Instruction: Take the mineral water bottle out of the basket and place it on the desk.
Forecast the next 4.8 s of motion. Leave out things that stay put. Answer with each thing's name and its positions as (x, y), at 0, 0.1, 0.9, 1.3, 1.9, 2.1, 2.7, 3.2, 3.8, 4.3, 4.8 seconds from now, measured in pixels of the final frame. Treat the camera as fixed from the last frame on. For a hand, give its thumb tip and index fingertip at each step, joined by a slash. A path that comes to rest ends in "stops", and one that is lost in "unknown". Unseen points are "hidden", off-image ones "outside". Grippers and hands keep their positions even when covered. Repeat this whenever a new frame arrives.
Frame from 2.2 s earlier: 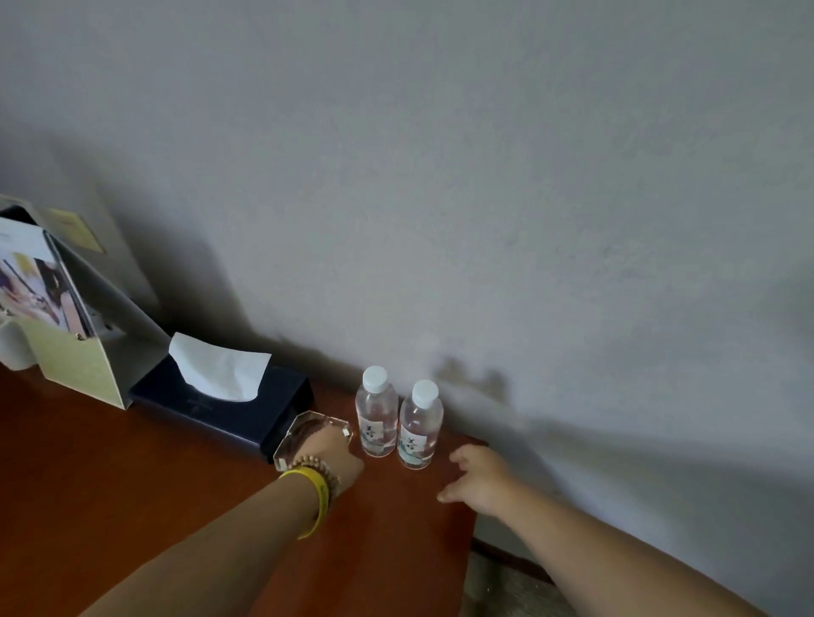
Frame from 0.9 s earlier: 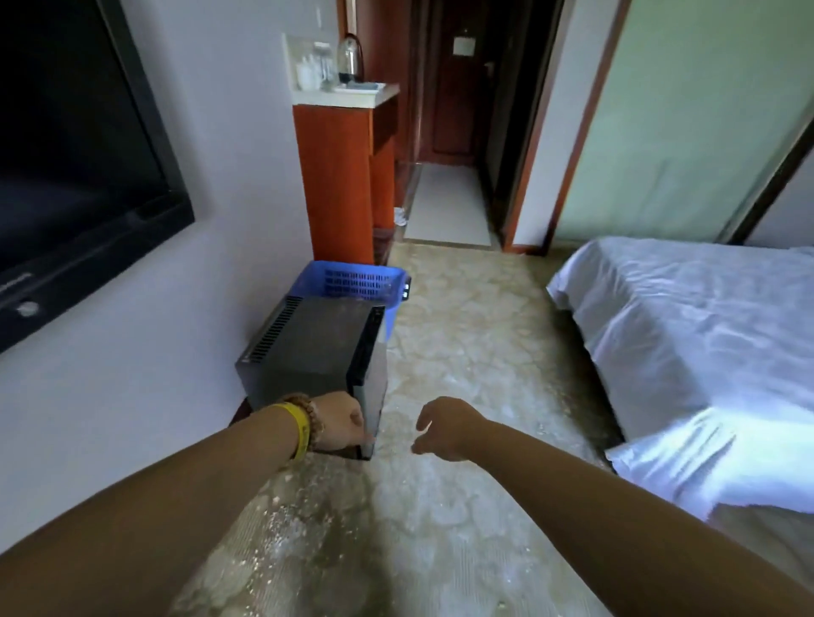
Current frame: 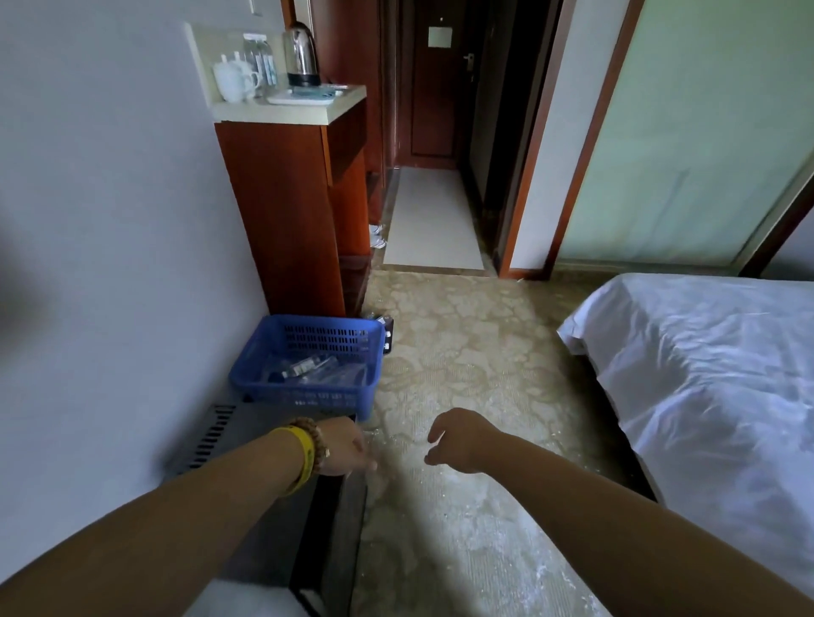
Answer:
clear water bottle with white cap: hidden hidden hidden (302, 400) (302, 400) (302, 400) (302, 400) (311, 380) (273, 225) (296, 173) (422, 331)
left hand: (377, 461)/(350, 468) (381, 434)/(358, 444) (375, 298)/(367, 308) (314, 264)/(305, 275) (318, 291)/(317, 301) (337, 323)/(340, 327) (322, 390)/(322, 400) (324, 380)/(324, 383) (286, 232)/(267, 235) (336, 169)/(316, 175) (436, 298)/(444, 328)
right hand: (424, 452)/(436, 446) (426, 422)/(435, 418) (418, 285)/(424, 289) (366, 251)/(373, 248) (341, 274)/(339, 278) (352, 300)/(350, 304) (335, 368)/(333, 369) (329, 373)/(331, 373) (277, 217)/(274, 221) (312, 170)/(307, 179) (456, 320)/(435, 341)

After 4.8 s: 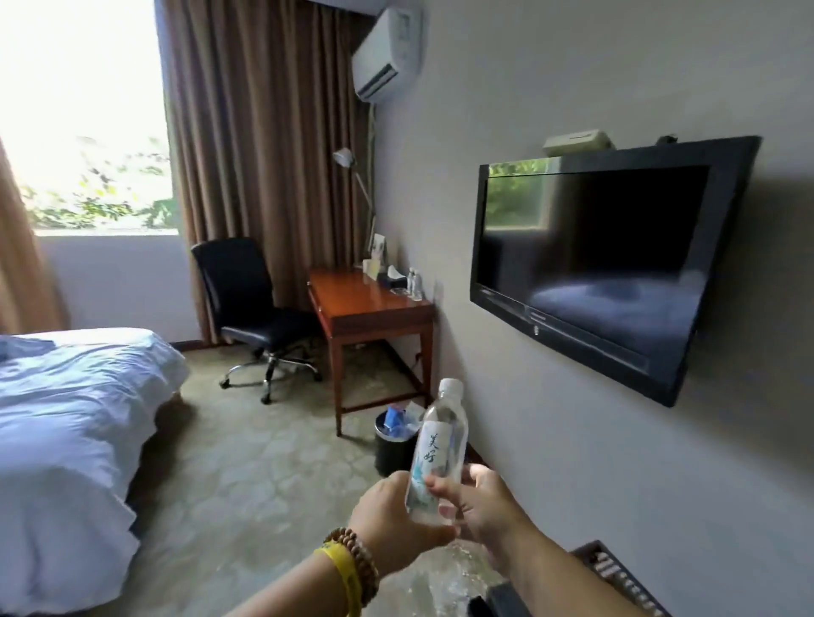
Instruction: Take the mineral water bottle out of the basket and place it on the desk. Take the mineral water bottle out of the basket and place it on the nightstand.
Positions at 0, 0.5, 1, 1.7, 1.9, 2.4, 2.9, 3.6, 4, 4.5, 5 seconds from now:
clear water bottle with white cap: (438, 452) (320, 356) (327, 301) (341, 276) (357, 276) (392, 273) (411, 276) (418, 286) (416, 286) (416, 286) hidden
left hand: (460, 526)/(428, 496) (323, 388)/(316, 381) (334, 321)/(326, 314) (338, 287)/(339, 287) (353, 286)/(354, 285) (387, 282)/(389, 278) (406, 286)/(410, 285) (409, 292)/(417, 289) (408, 297)/(410, 302) (422, 300)/(418, 299) (379, 335)/(380, 339)
right hand: (419, 487)/(429, 480) (308, 378)/(321, 374) (322, 312)/(330, 307) (335, 284)/(344, 283) (351, 283)/(360, 283) (386, 279)/(393, 278) (405, 283)/(412, 283) (412, 295)/(417, 293) (417, 302)/(423, 302) (420, 297)/(430, 302) (373, 341)/(372, 352)

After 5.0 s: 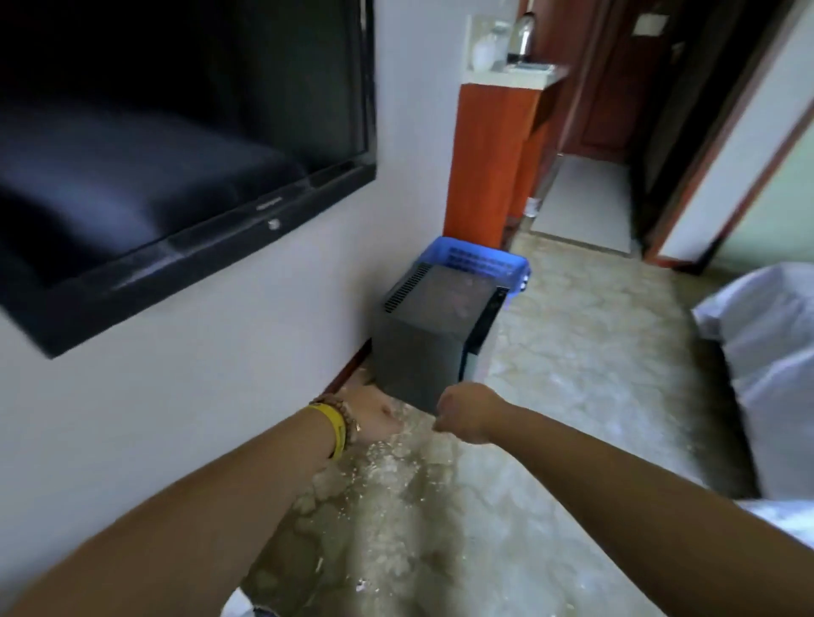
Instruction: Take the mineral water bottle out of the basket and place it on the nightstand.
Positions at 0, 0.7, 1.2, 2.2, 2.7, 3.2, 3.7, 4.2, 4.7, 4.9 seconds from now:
left hand: (401, 423)/(387, 441) (590, 338)/(567, 343) (584, 265)/(567, 271) (568, 201)/(560, 209) (517, 183)/(510, 190) (503, 187)/(499, 195) (496, 237)/(491, 243) (481, 292)/(477, 296) (471, 280)/(471, 287) (464, 275)/(463, 282)
right hand: (428, 423)/(442, 421) (613, 347)/(625, 355) (610, 268)/(617, 276) (603, 200)/(606, 207) (549, 178)/(553, 181) (525, 180)/(525, 183) (507, 232)/(506, 235) (477, 279)/(475, 279) (472, 286)/(473, 285) (469, 280)/(470, 282)

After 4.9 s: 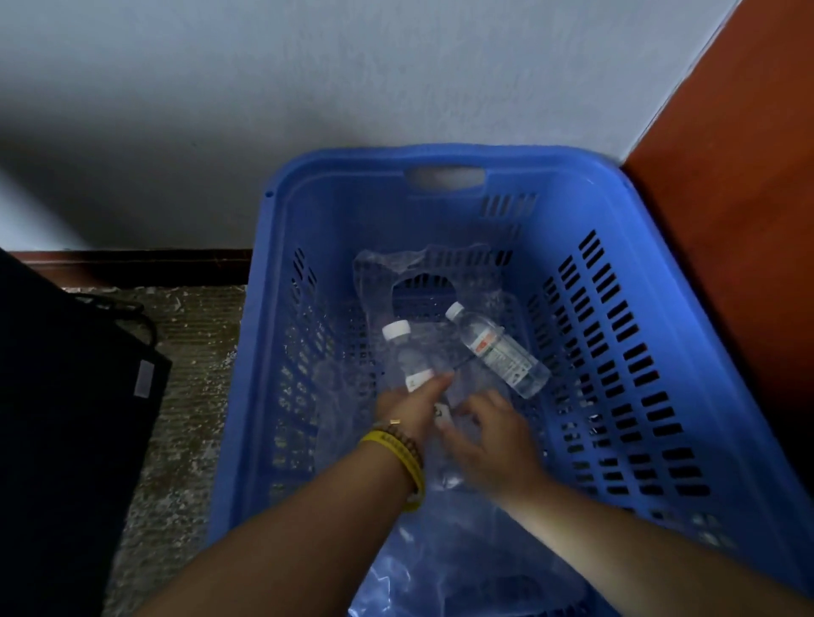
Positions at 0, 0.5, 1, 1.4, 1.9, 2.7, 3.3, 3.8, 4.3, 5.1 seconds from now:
clear water bottle with white cap: (424, 397) (447, 406) hidden hidden hidden hidden hidden hidden hidden hidden
left hand: (459, 375)/(444, 390) (460, 353)/(475, 375) unknown
right hand: (436, 415)/(454, 422) (492, 393)/(503, 391) unknown

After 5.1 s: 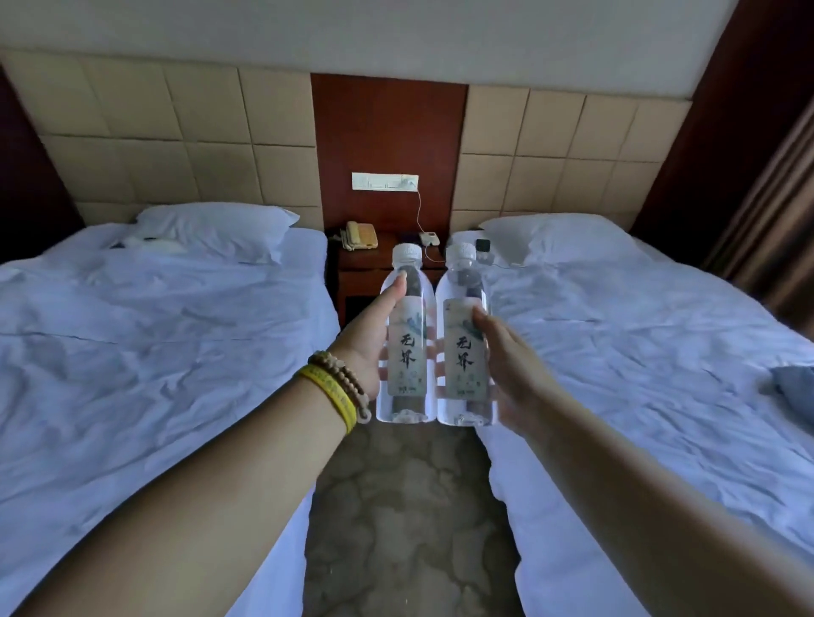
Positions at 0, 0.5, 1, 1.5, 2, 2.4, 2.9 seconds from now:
clear water bottle with white cap: (407, 337) (378, 242) (369, 175) (385, 168) (382, 160) (382, 171) (380, 205)
clear water bottle with white cap: (464, 338) (412, 241) (394, 175) (404, 169) (398, 163) (394, 169) (392, 207)
left hand: (412, 274)/(433, 308) (375, 201)/(387, 227) (369, 144)/(380, 170) (386, 142)/(388, 161) (383, 143)/(385, 157) (383, 164)/(383, 170) (383, 205)/(380, 202)
right hand: (472, 307)/(447, 321) (416, 220)/(404, 230) (396, 163)/(389, 168) (404, 156)/(399, 166) (394, 156)/(392, 161) (389, 165)/(393, 169) (388, 212)/(390, 202)

